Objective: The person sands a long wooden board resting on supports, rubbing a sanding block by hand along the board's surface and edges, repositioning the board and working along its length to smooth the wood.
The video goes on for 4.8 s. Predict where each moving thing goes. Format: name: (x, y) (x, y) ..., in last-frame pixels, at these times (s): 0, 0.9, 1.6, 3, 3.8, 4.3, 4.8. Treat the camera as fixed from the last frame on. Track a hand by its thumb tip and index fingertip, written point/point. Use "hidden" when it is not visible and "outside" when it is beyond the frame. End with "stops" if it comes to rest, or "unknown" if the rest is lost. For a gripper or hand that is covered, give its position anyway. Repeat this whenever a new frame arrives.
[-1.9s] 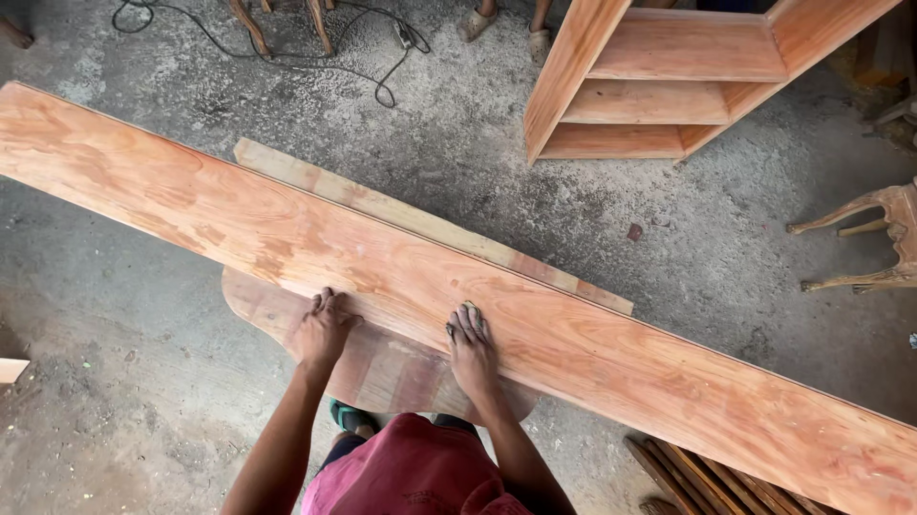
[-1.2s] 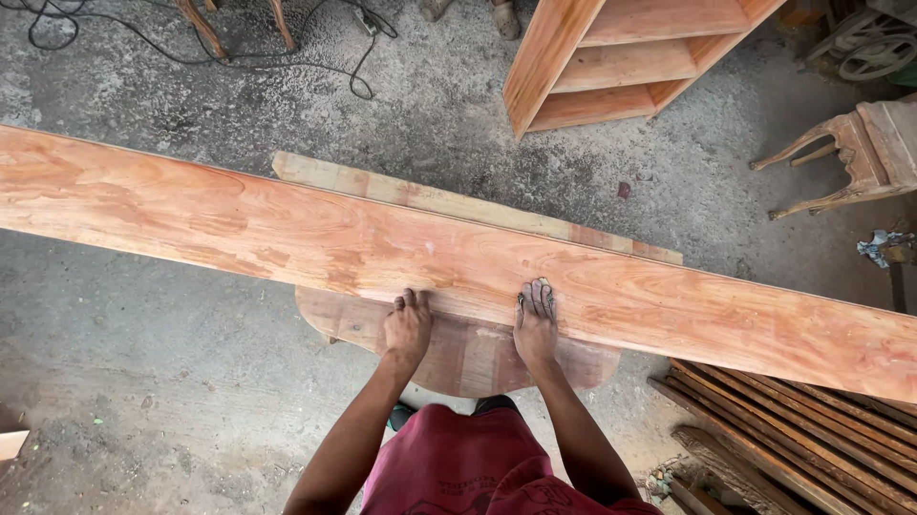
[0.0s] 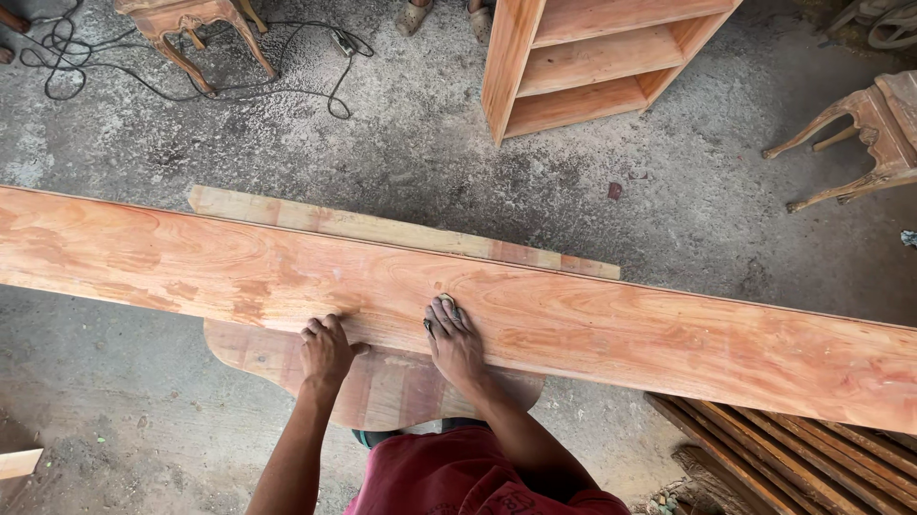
folded piece of sandpaper: (444, 306) (440, 307) (433, 300) (234, 249) (329, 289) (352, 255) (386, 257)
left hand: (368, 347)/(325, 320) (366, 346)/(322, 323) (333, 365)/(323, 335) (156, 245)/(150, 218) (282, 230)/(291, 209) (301, 231)/(315, 210) (302, 223)/(314, 211)
right hand: (425, 329)/(428, 309) (428, 327)/(430, 309) (412, 315)/(424, 294) (224, 272)/(232, 260) (314, 291)/(336, 284) (337, 252)/(352, 243) (354, 255)/(369, 250)

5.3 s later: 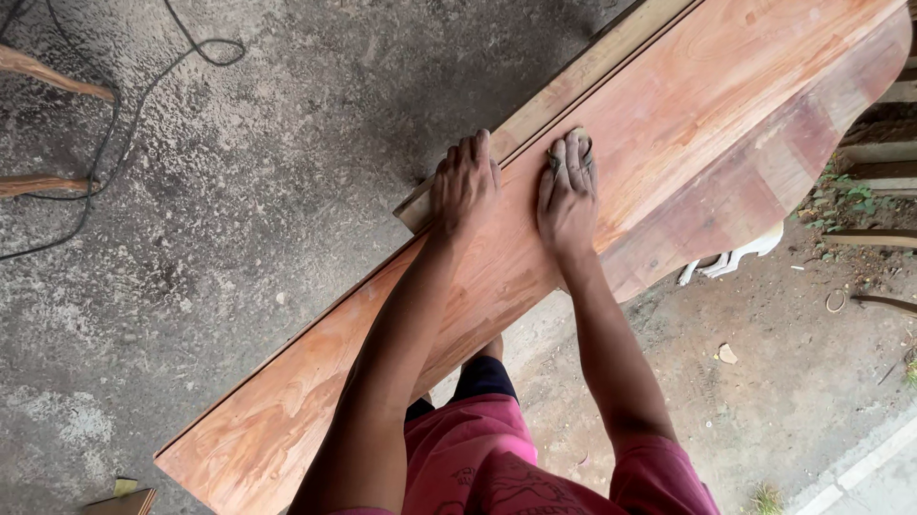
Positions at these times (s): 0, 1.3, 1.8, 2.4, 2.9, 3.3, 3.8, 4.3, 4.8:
folded piece of sandpaper: (572, 146) (531, 210) (534, 267) (634, 187) (591, 163) (566, 142) (539, 199) (602, 147) (550, 182)
left hand: (488, 156)/(480, 134) (520, 171)/(526, 138) (517, 174)/(527, 146) (511, 160)/(509, 124) (507, 163)/(487, 120) (493, 161)/(481, 123) stops
right hand: (542, 183)/(549, 156) (535, 216)/(532, 184) (541, 279)/(547, 253) (596, 219)/(607, 200) (557, 193)/(569, 170) (540, 177)/(546, 149) (544, 212)/(539, 177) (559, 188)/(569, 161) (541, 199)/(550, 168)

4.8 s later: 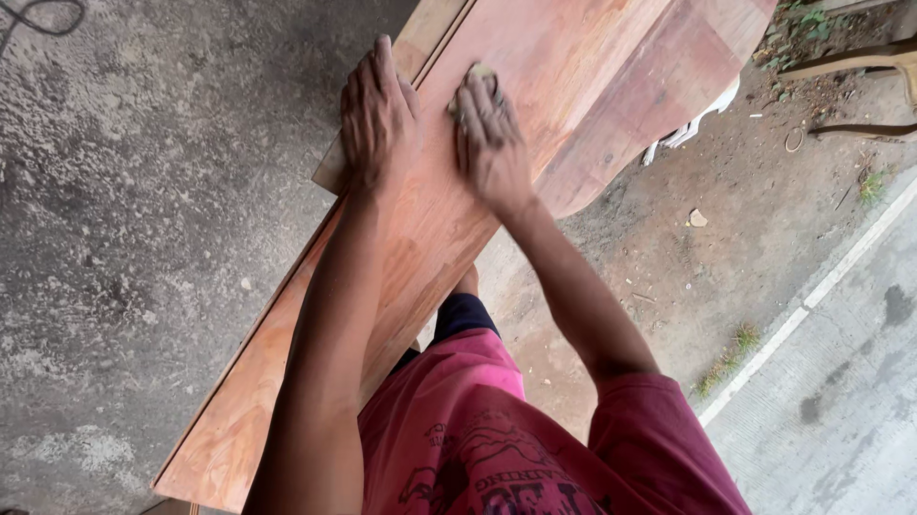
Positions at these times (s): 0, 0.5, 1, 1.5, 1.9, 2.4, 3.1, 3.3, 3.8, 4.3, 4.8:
folded piece of sandpaper: (477, 82) (503, 57) (514, 46) (517, 94) (535, 83) (585, 16) (553, 55) (560, 44) (539, 83) (522, 84) (563, 42)
right hand: (471, 104)/(472, 64) (487, 89)/(482, 47) (497, 93)/(489, 48) (516, 110)/(509, 67) (528, 107)/(529, 69) (556, 82)/(567, 23) (535, 114)/(537, 61) (532, 114)/(532, 69) (540, 113)/(532, 77) (525, 94)/(516, 65) (530, 79)/(520, 53)

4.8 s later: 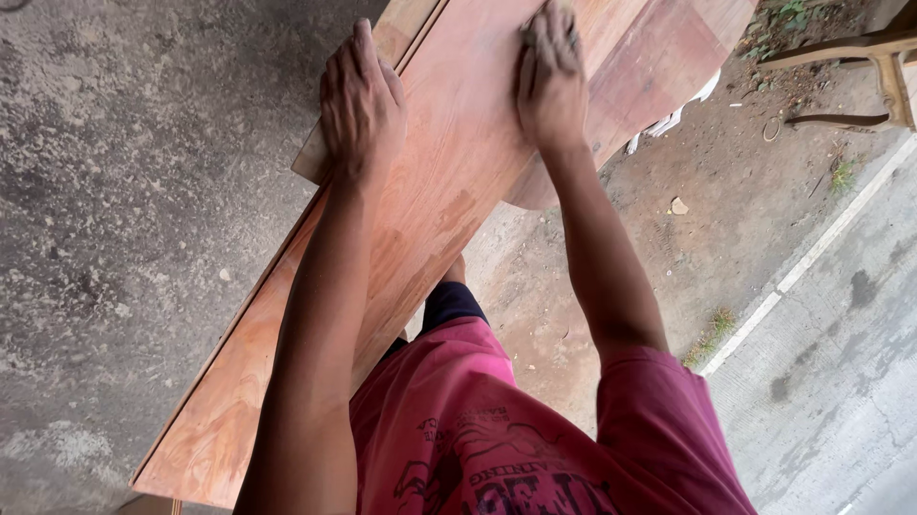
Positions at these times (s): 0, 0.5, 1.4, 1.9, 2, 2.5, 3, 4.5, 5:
folded piece of sandpaper: (552, 24) (486, 72) (493, 40) outside (488, 16) (434, 94) (566, 256) outside outside
left hand: (380, 50)/(353, 3) (385, 52)/(359, 7) (381, 48)/(354, 3) (383, 44)/outside (387, 53)/(357, 6) (374, 48)/outside (367, 31)/outside (295, 48)/(300, 54) outside
right hand: (517, 63)/(507, 35) (488, 77)/(485, 41) (483, 55)/(480, 22) (484, 23)/outside (479, 16)/outside (420, 135)/(410, 98) (550, 259)/(553, 236) outside outside

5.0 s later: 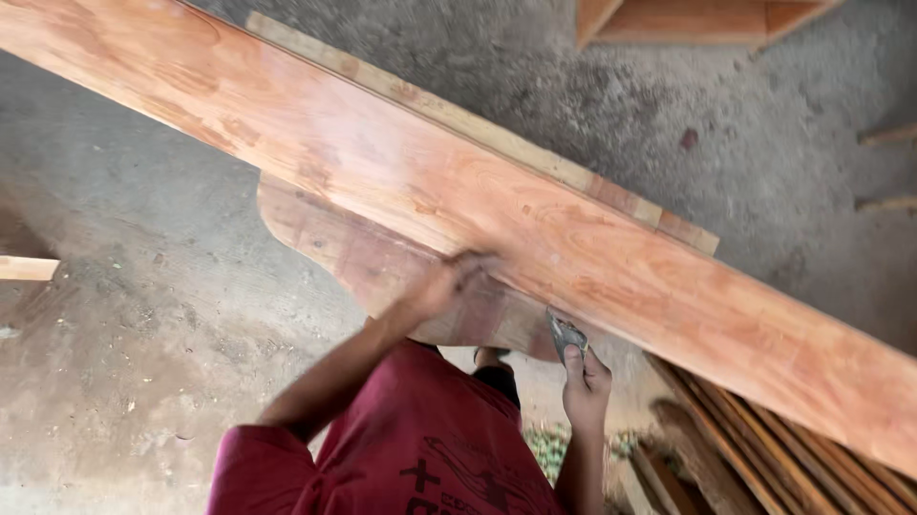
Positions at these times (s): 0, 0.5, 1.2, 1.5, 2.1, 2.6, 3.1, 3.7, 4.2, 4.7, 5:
folded piece of sandpaper: (566, 333) (547, 323) (542, 254) (545, 276) (581, 300) (618, 320) (640, 331) (633, 342) (637, 321) (637, 301) (628, 306)
left hand: (489, 283)/(504, 258) (525, 331)/(522, 322) (527, 242)/(523, 243) (538, 278)/(543, 265) (568, 294)/(575, 283) (614, 315)/(611, 303) (643, 326)/(636, 314) (641, 339)/(631, 324) (634, 322)/(630, 319) (631, 303)/(619, 294) (619, 307)/(606, 300)
right hand: (581, 357)/(577, 339) (570, 326)/(563, 320) (556, 278)/(556, 247) (562, 275)/(556, 251) (604, 296)/(600, 276) (639, 323)/(642, 309) (660, 325)/(660, 313) (652, 329)/(646, 324) (642, 317)/(635, 309) (682, 267)/(670, 238) (694, 261)/(669, 236)

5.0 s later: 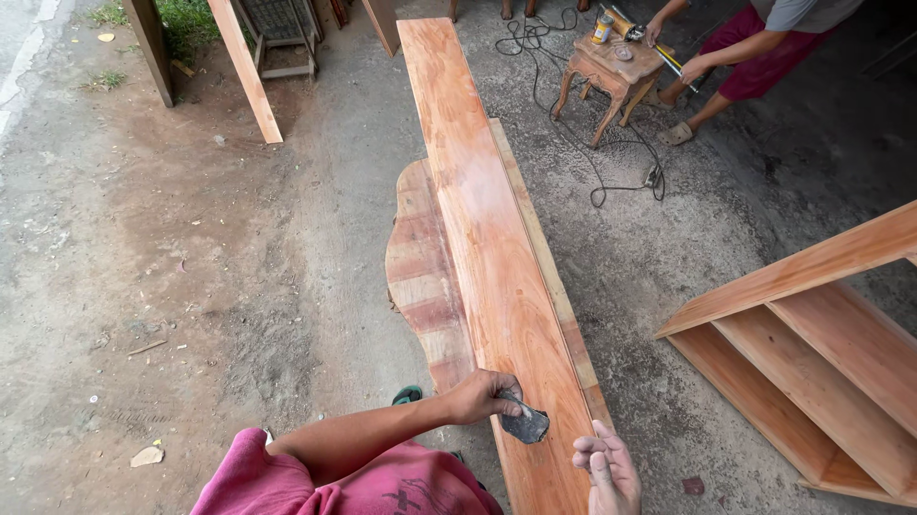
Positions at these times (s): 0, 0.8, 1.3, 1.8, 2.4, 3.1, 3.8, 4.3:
folded piece of sandpaper: (523, 422) (518, 404) (513, 384) (516, 387) (521, 402) (521, 422) (522, 424) (533, 440)
left hand: (517, 413)/(514, 403) (511, 404)/(507, 392) (507, 386)/(503, 375) (505, 390)/(503, 378) (510, 402)/(508, 391) (510, 416)/(509, 405) (513, 418)/(507, 406) (524, 430)/(513, 416)
right hand: (593, 447)/(594, 419) (585, 448)/(588, 415) (589, 457)/(587, 414) (581, 455)/(586, 414) (585, 474)/(582, 416) (565, 447)/(586, 418) (527, 431)/(541, 412) (540, 439)/(531, 424)

